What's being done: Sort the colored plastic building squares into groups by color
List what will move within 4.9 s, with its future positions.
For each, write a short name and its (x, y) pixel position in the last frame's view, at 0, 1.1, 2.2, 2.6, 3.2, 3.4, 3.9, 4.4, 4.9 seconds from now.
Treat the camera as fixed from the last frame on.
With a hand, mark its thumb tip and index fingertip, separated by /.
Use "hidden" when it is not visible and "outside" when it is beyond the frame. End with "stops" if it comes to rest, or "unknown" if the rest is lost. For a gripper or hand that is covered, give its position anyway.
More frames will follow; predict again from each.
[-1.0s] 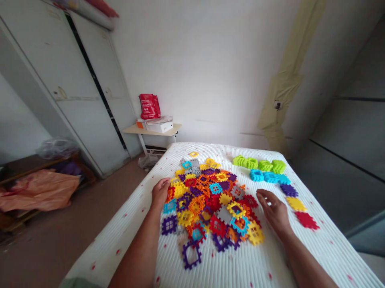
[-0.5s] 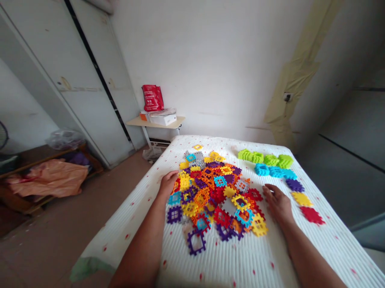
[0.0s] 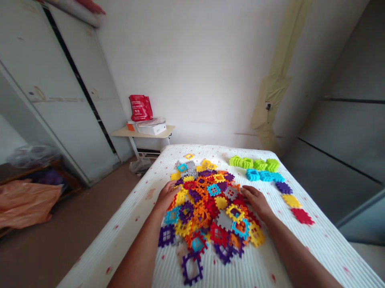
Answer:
pile of mixed-color building squares: (208, 210) (210, 210) (203, 191) (200, 192) (203, 200) (202, 202) (209, 201) stops
left hand: (180, 187)/(178, 183) (184, 191)/(185, 182) (191, 228)/(196, 214) (184, 207)/(183, 194) (171, 198)/(170, 191) (170, 198)/(170, 191) (177, 199)/(178, 194) (203, 185)/(200, 180) (198, 181)/(195, 181)
right hand: (243, 189)/(240, 188) (248, 209)/(242, 190) (223, 211)/(216, 195) (201, 196)/(197, 181) (242, 194)/(244, 190) (235, 195)/(234, 190) (240, 192)/(237, 192) stops

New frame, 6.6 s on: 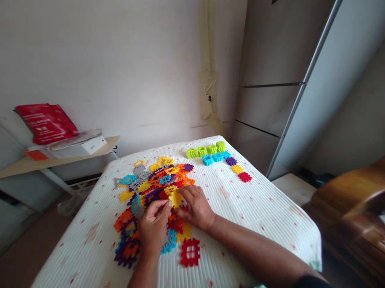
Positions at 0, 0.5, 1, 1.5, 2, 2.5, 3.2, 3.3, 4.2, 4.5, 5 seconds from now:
solid yellow square: (176, 198) (232, 163) (237, 167) stops
solid purple square: (188, 167) (188, 167) (188, 167) (188, 167) (188, 167) (188, 167) (193, 170) (188, 178) (167, 199) (209, 157) (229, 158)
left hand: (171, 203)/(168, 202) (151, 204)/(149, 201) (149, 204)/(147, 201) (149, 204)/(147, 201) (136, 205)/(136, 203) (146, 203)/(147, 201) (158, 205)/(158, 198) (161, 205)/(160, 197) (160, 202)/(158, 200) (156, 202)/(153, 198) (157, 204)/(155, 200)
right hand: (175, 210)/(176, 192) (231, 166)/(233, 160) (236, 170)/(240, 165) (235, 171)/(240, 166) (236, 171)/(240, 166) (201, 173)/(196, 167) (195, 168)/(193, 169) (191, 173)/(188, 175) (165, 211)/(169, 193) (209, 164)/(211, 157) (230, 160)/(234, 158)

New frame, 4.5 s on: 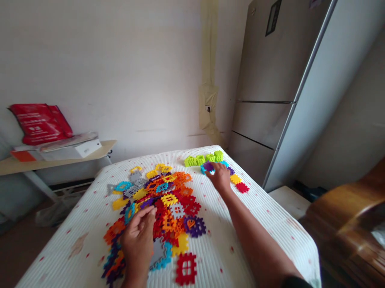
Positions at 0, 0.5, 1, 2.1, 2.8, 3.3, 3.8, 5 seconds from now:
solid purple square: (209, 166) (227, 168) stops
purple cutout square: hidden hidden (190, 224) hidden (183, 207) (174, 213) (174, 222) hidden
left hand: (154, 211)/(150, 207) (154, 213)/(152, 210) (154, 212)/(153, 210) (135, 215)/(137, 210) (152, 214)/(154, 208) (166, 215)/(165, 208) (147, 214)/(149, 209) (96, 231)/(99, 227)
right hand: (208, 173)/(210, 167) (228, 171)/(231, 169) (226, 172)/(231, 169) (193, 233)/(188, 227) (189, 206)/(187, 206) (181, 210)/(184, 206) (180, 230)/(175, 212) (155, 195)/(145, 188)

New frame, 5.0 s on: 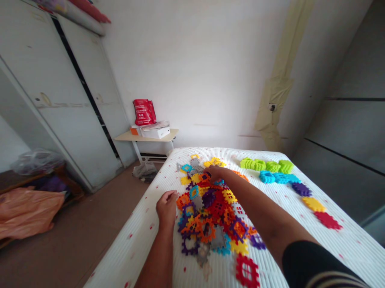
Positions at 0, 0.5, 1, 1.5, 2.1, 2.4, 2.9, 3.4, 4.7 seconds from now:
pile of mixed-color building squares: (212, 210) (211, 209) (211, 209) (213, 210) (218, 215) (220, 217) (215, 215) (220, 216) (218, 214)
left hand: (175, 194)/(175, 192) (176, 194)/(176, 192) (176, 194)/(177, 193) (177, 194)/(179, 194) (177, 195)/(179, 194) (178, 195)/(179, 194) (177, 195)/(178, 194) (177, 194)/(178, 194) (190, 177)/(187, 170)

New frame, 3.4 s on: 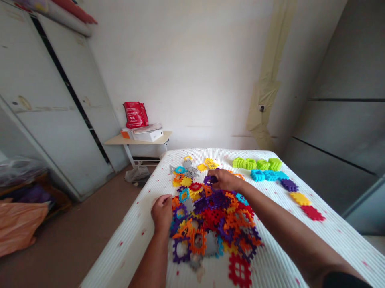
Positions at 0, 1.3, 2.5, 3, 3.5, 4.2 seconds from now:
pile of mixed-color building squares: (212, 216) (211, 215) (213, 214) (220, 217) (217, 218) (216, 218)
solid yellow square: hidden hidden hidden (220, 203) (230, 208) (231, 209)
yellow window square: hidden (217, 199) (223, 218) (226, 218) stops
lime green frame square: hidden (234, 226) (254, 263) stops
left hand: (170, 197)/(171, 197) (183, 179)/(180, 172) (199, 173)/(198, 171) (213, 201)/(217, 182) (202, 203)/(205, 191) (205, 211)/(209, 201)
right hand: (214, 188)/(209, 184) (227, 198)/(219, 196) (242, 234)/(229, 217) (248, 205)/(243, 197) (248, 208)/(244, 201) (242, 217)/(238, 202)

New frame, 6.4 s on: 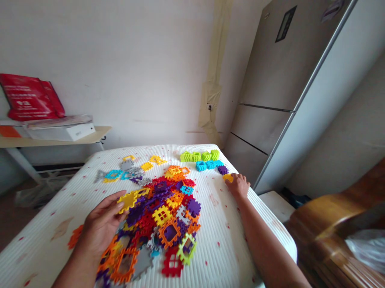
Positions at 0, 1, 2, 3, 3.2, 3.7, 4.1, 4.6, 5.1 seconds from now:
solid yellow square: (128, 201) (143, 205) (191, 175) (228, 177) stops
yellow window square: (162, 215) (162, 215) (162, 215) (162, 215) (162, 215) (163, 214) (163, 210) (160, 206) (166, 202)
left hand: (126, 204)/(124, 193) (141, 205)/(139, 202) (135, 205)/(137, 193) (127, 203)/(128, 198) (126, 203)/(128, 198) (153, 220)/(164, 220) (149, 211)/(157, 211) (153, 210)/(157, 210) (157, 213)/(162, 212)
right hand: (228, 180)/(231, 176) (183, 191)/(181, 192) (192, 183)/(195, 174) (227, 179)/(231, 178) (227, 179)/(232, 176) (212, 178)/(211, 175) (199, 184)/(197, 184) (161, 217)/(164, 206) (168, 211)/(169, 200)

